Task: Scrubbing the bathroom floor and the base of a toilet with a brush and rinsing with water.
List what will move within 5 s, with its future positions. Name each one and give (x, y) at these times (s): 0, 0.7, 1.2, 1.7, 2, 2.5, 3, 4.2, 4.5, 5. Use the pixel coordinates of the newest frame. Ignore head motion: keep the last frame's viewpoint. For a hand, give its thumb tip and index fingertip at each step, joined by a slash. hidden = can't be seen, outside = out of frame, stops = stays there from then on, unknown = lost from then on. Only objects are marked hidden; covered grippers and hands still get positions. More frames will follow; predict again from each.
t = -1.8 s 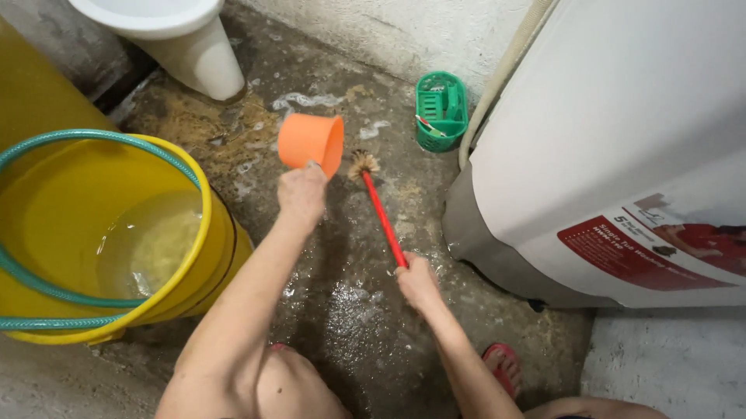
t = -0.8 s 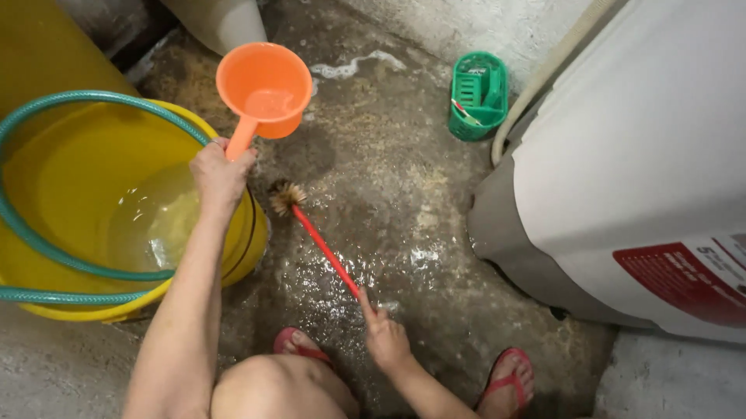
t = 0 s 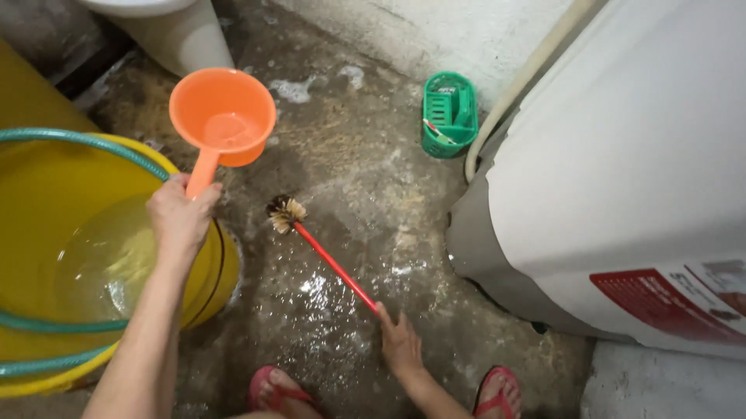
orange plastic water dipper: (223, 118) (219, 109) (212, 106) (213, 107) (217, 111) (218, 114) (222, 116) (218, 118) (219, 116) (245, 153)
red-handled toilet brush: (332, 263) (349, 252) (349, 252) (343, 255) (345, 257) (323, 261) (429, 202) (433, 177) (351, 153) (392, 199)
green plastic toiletry caddy: (449, 114) (449, 114) (398, 136) (371, 212) stops
left hand: (216, 185)/(201, 189) (212, 185)/(199, 188) (205, 178)/(191, 189) (211, 177)/(200, 181) (215, 178)/(201, 178) (211, 171)/(195, 170) (218, 173)/(200, 171) (211, 178)/(195, 180) (214, 179)/(197, 182) (253, 197)/(233, 203)
right hand: (389, 326)/(377, 301) (426, 159)/(434, 150) (385, 197)/(394, 182) (388, 304)/(400, 296) (394, 315)/(399, 306) (365, 320)/(367, 307) (443, 256)/(444, 240) (438, 217)/(438, 205) (382, 192)/(375, 180) (422, 245)/(418, 229)

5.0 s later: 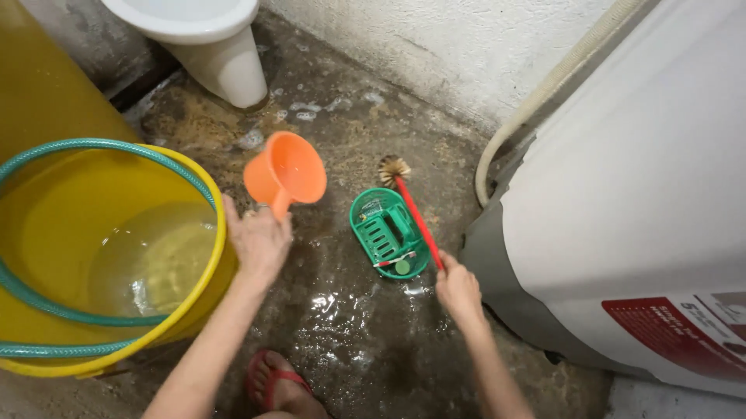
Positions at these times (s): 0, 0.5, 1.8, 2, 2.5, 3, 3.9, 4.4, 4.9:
orange plastic water dipper: (286, 171) (360, 68) (144, 233) (196, 238) (177, 239) (191, 162) (423, 133) (436, 178) (317, 160)
red-handled toilet brush: (418, 221) (410, 173) (462, 223) (463, 223) (462, 223) (461, 221) (460, 218) (465, 224) (459, 215)
left hand: (289, 212)/(270, 216) (352, 135)/(349, 127) (182, 231)/(173, 244) (197, 258)/(191, 263) (138, 242)/(137, 267) (150, 192)/(143, 227) (407, 135)/(409, 147) (426, 188)/(422, 209) (305, 167)/(311, 179)
right hand: (444, 267)/(440, 251) (440, 223)/(434, 204) (500, 247)/(494, 246) (500, 246)/(493, 245) (500, 247)/(493, 246) (500, 248)/(496, 248) (502, 245)/(495, 241) (504, 249)/(494, 238) (506, 250)/(497, 235)

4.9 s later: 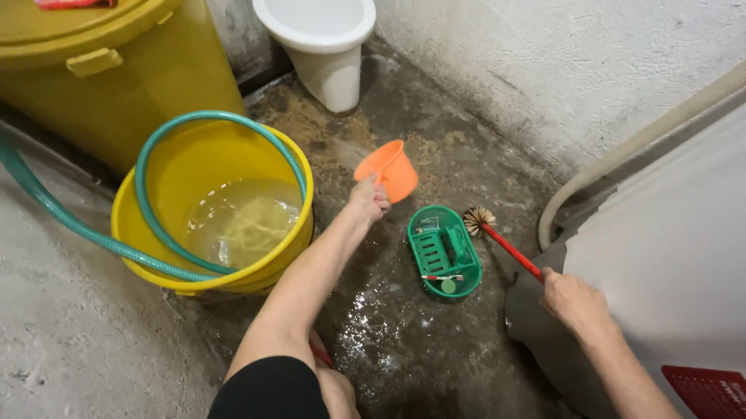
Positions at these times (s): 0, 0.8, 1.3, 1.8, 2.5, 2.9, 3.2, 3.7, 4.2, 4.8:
orange plastic water dipper: (388, 171) (407, 162) (248, 177) (272, 216) (264, 187) (322, 158) (391, 201) (443, 351) (477, 147) (421, 155)
left hand: (376, 175)/(379, 187) (399, 180)/(384, 191) (225, 188)/(213, 192) (254, 234)/(250, 236) (244, 201)/(213, 197) (297, 197)/(271, 189) (364, 217)/(346, 209) (423, 322)/(409, 310) (437, 156)/(434, 179) (389, 166)/(380, 178)
right hand: (556, 295)/(549, 278) (553, 285)/(546, 276) (556, 290)/(546, 282) (551, 284)/(544, 275) (555, 289)/(545, 285) (548, 279)/(541, 275) (545, 278)/(542, 278) (547, 293)/(542, 278) (552, 296)/(545, 278) (549, 285)/(541, 282)

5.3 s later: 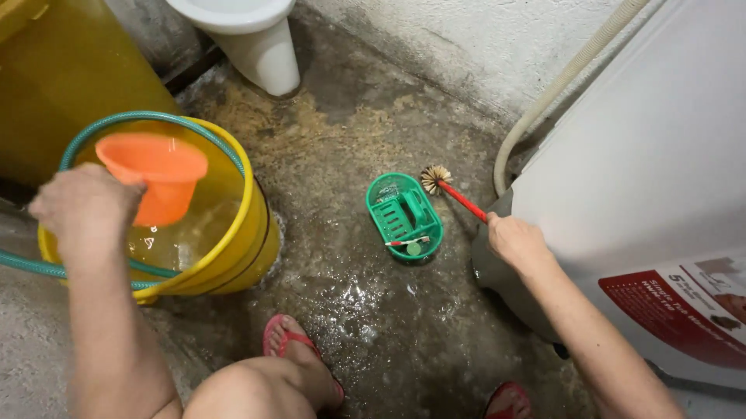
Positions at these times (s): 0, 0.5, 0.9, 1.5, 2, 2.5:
orange plastic water dipper: (155, 175) (199, 199) stops
red-handled toilet brush: (464, 201) (462, 198) (461, 195) (456, 198) (465, 234) (456, 235)
green plastic toiletry caddy: (404, 216) (404, 216) (402, 212) (355, 221) (348, 243) (348, 243)
left hand: (135, 175)/(105, 185) (240, 153)/(247, 148) (414, 218)/(428, 212) (375, 223)/(374, 218) (328, 209)/(327, 210) (326, 274)/(319, 276)
right hand: (500, 230)/(496, 226) (496, 224)/(491, 222) (496, 226)/(491, 220) (488, 240)/(488, 232) (486, 295)/(489, 283) (476, 291)/(481, 284)

